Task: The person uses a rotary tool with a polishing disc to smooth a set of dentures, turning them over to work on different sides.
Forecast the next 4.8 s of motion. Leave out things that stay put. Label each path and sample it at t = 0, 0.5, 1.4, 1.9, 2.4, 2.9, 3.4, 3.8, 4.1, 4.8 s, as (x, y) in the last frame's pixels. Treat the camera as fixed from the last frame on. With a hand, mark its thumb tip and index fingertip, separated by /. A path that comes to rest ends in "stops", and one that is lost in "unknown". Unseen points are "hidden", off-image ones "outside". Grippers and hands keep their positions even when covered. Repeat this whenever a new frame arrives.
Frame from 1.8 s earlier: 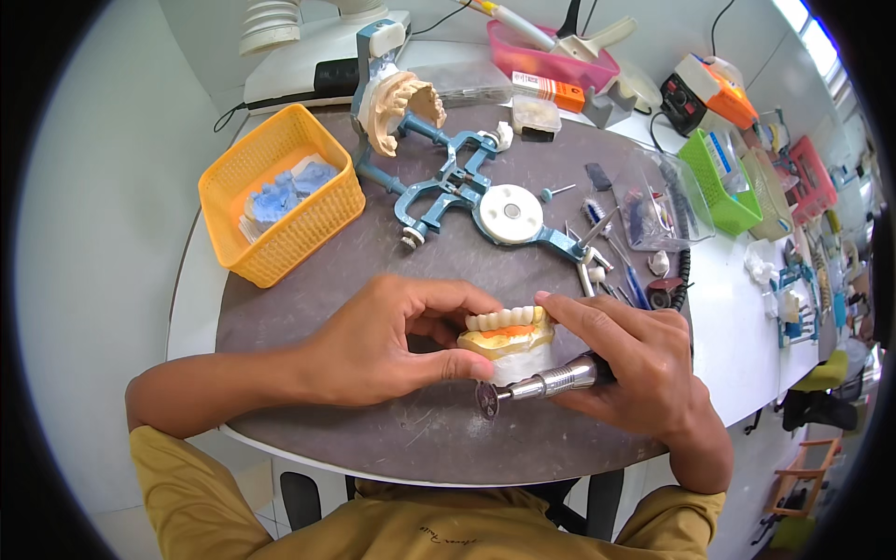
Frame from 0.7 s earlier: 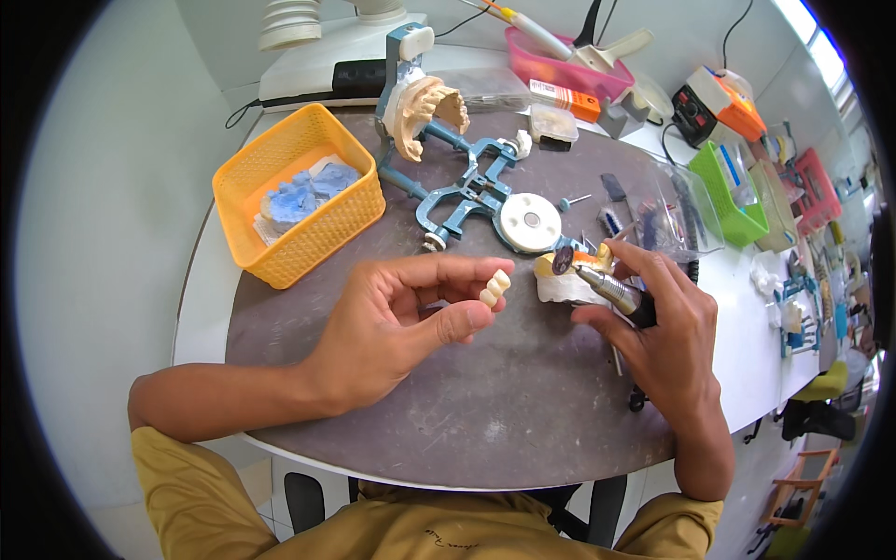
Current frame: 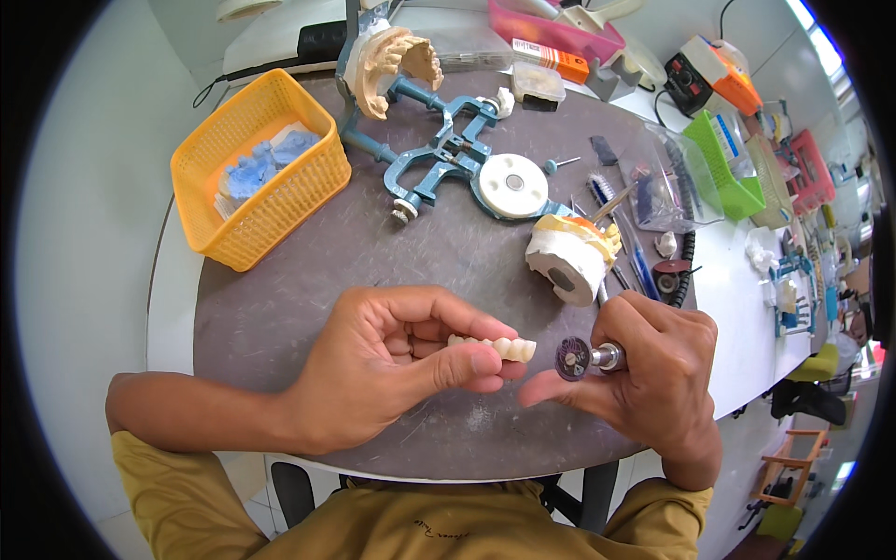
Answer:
ivory denture bridge: (500, 347) (497, 356) (480, 336) (479, 344) (484, 379) (485, 374) (489, 340) (498, 353) stops
rotary handpiece with polishing disc: (610, 357) (590, 353) (589, 351) (777, 105) (696, 66) (717, 36) (630, 360) (588, 353) stops
left hand: (494, 358)/(501, 337) (487, 371)/(499, 342) (477, 348)/(472, 324) (474, 362)/(493, 335) (485, 395)/(509, 376) (475, 392)/(496, 363) (486, 360)/(502, 329) (481, 365)/(490, 347) stops
right hand: (526, 395)/(616, 357) (518, 388)/(611, 361) (527, 372)/(609, 351) (756, 98)/(764, 123) (694, 79)/(702, 82) (702, 34)/(721, 58) (531, 418)/(629, 345) (505, 392)/(606, 352) (512, 398)/(607, 354) (505, 396)/(599, 351)

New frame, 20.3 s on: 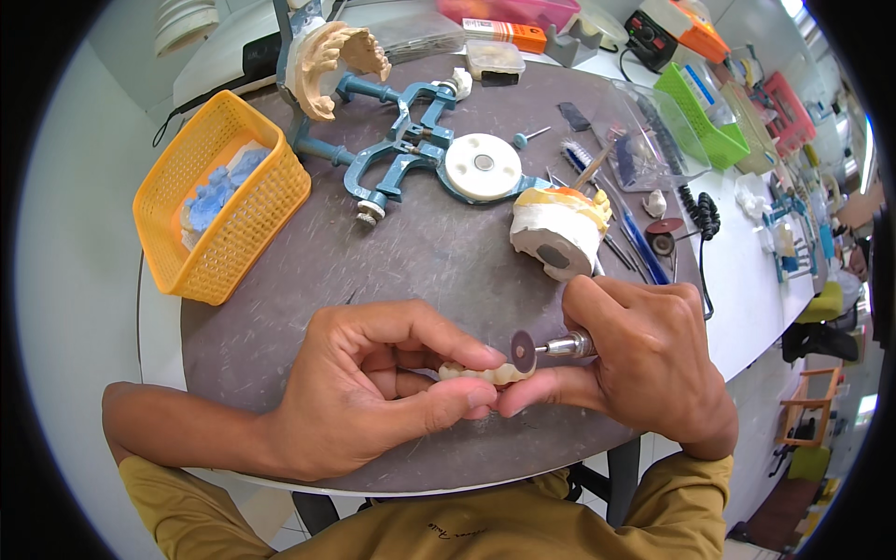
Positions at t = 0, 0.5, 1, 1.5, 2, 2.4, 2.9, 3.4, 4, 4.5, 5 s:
ivory denture bridge: (489, 374) (489, 372) (489, 371) (492, 370) (492, 370) (493, 371) (493, 372) (493, 371) (494, 371) (492, 360) (491, 351)
right hand: (516, 411)/(599, 337) (516, 409)/(599, 338) (517, 406)/(603, 334) (518, 403)/(608, 336) (520, 407)/(608, 336) (516, 397)/(611, 337) (517, 404)/(612, 339) (518, 398)/(614, 338) (517, 397)/(614, 343) (519, 385)/(611, 341) (515, 385)/(609, 344)

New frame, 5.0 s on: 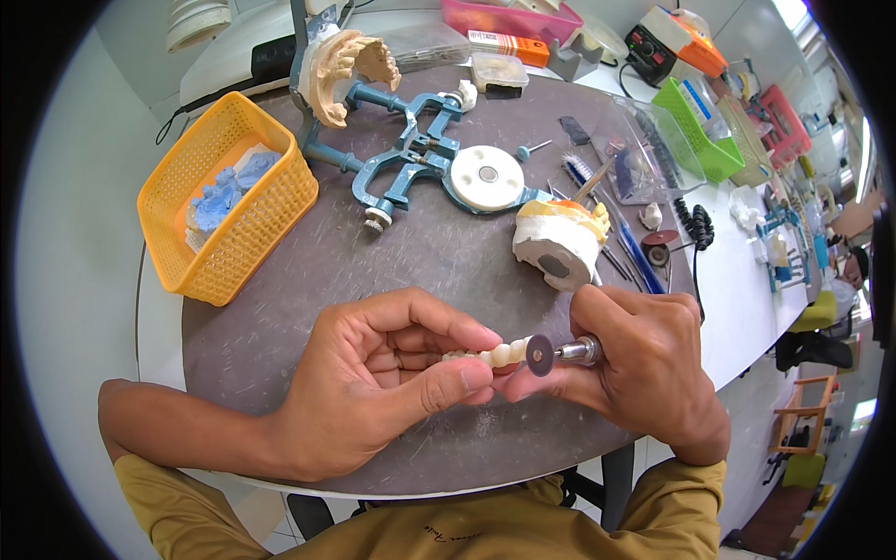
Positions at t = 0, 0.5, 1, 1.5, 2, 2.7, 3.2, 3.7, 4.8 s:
ivory denture bridge: (496, 356) (498, 361) (497, 357) (494, 357) (493, 360) (491, 364) (499, 359) (497, 356) (487, 336)
rotary handpiece with polishing disc: (587, 350) (589, 340) (591, 347) (586, 348) (589, 353) (581, 357) (602, 338) (611, 376) (590, 341)
left hand: (480, 374)/(476, 343) (478, 380)/(487, 345) (480, 368)/(484, 342) (480, 370)/(483, 344) (486, 376)/(482, 344) (487, 385)/(486, 350) (485, 378)/(493, 349) (489, 378)/(492, 339) (474, 362)/(464, 323)
right hand: (516, 389)/(606, 350) (517, 391)/(604, 339) (517, 387)/(606, 343) (514, 389)/(605, 347) (516, 398)/(609, 349) (513, 398)/(602, 353) (520, 400)/(591, 328) (566, 381)/(552, 349) (513, 388)/(588, 334)

